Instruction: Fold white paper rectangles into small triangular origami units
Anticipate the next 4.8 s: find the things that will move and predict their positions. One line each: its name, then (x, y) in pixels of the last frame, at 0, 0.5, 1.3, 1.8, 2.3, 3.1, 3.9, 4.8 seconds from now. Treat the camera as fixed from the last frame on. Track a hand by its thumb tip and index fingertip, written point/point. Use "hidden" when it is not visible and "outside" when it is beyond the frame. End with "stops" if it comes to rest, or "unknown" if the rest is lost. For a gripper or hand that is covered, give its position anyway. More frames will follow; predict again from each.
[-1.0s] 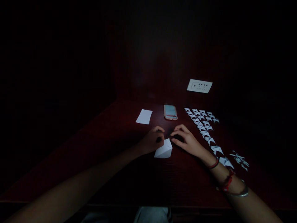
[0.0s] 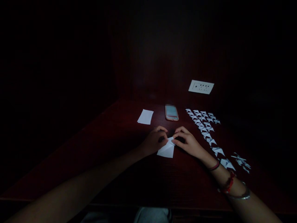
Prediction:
white folded paper sheet: (167, 148) (165, 150) (159, 135) (170, 146) (174, 146) (175, 144) (168, 140) (170, 140)
left hand: (168, 140)/(168, 142) (170, 140)/(170, 140) (158, 125)/(159, 127) (165, 134)/(166, 136) (167, 145)/(168, 145) (169, 153)/(173, 151) (164, 143)/(167, 145) (162, 145)/(169, 144)
right hand: (175, 141)/(173, 140) (173, 141)/(171, 142) (176, 140)/(176, 142) (174, 143)/(174, 143) (177, 141)/(174, 139) (181, 136)/(179, 131) (180, 139)/(175, 131) (176, 141)/(173, 128)

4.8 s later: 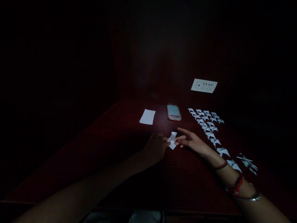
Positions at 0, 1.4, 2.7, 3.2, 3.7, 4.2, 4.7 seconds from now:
white folded paper sheet: (173, 141) (173, 143) (173, 148) (174, 148) (173, 138) stops
left hand: (165, 146)/(171, 145) (169, 145)/(173, 139) (168, 148)/(168, 146) (169, 145)/(164, 143) (169, 138)/(169, 137) (171, 137)/(171, 137) (172, 137)/(173, 136)
right hand: (179, 141)/(176, 129) (177, 140)/(173, 139) (174, 146)/(170, 142) (174, 143)/(173, 143) (177, 138)/(175, 137) stops

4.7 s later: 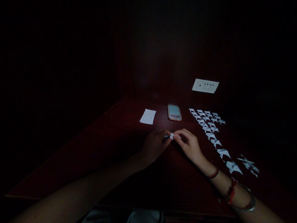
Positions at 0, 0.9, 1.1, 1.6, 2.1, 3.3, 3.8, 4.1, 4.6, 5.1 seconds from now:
white folded paper sheet: (172, 136) (172, 136) (171, 137) (173, 143) (172, 145) (170, 143) (172, 142) (175, 145) (173, 144) (172, 143)
left hand: (171, 138)/(172, 137) (170, 138)/(171, 137) (170, 139)/(172, 138) (168, 139)/(170, 135) (168, 141)/(170, 134) (169, 143)/(169, 136) (169, 140)/(171, 141) (171, 141)/(173, 144) (171, 141)/(171, 143) (168, 140)/(168, 143)
right hand: (176, 136)/(173, 136) (175, 136)/(173, 136) (175, 137)/(173, 137) (174, 138)/(173, 136) (174, 139)/(173, 141) (174, 142)/(171, 140) (175, 141)/(175, 141) (176, 140)/(177, 143) (173, 141)/(176, 146) (174, 142)/(175, 145)

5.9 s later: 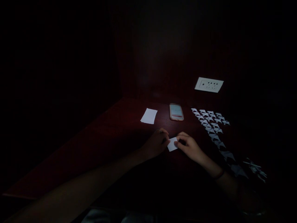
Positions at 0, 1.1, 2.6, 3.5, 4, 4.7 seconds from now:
right hand: (176, 142)/(175, 146) (177, 138)/(174, 137) stops

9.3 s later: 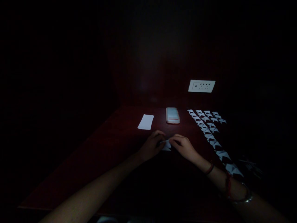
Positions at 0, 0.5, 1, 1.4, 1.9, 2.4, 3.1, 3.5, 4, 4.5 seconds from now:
white folded paper sheet: (167, 145) (167, 145) (166, 145) (167, 146) (167, 146) (167, 142) (166, 139) stops
right hand: (171, 141)/(168, 144) (171, 141)/(169, 144) (171, 141)/(169, 144) (171, 141)/(169, 144) (171, 141)/(168, 144) (172, 138)/(170, 140) (172, 140)/(169, 131) stops

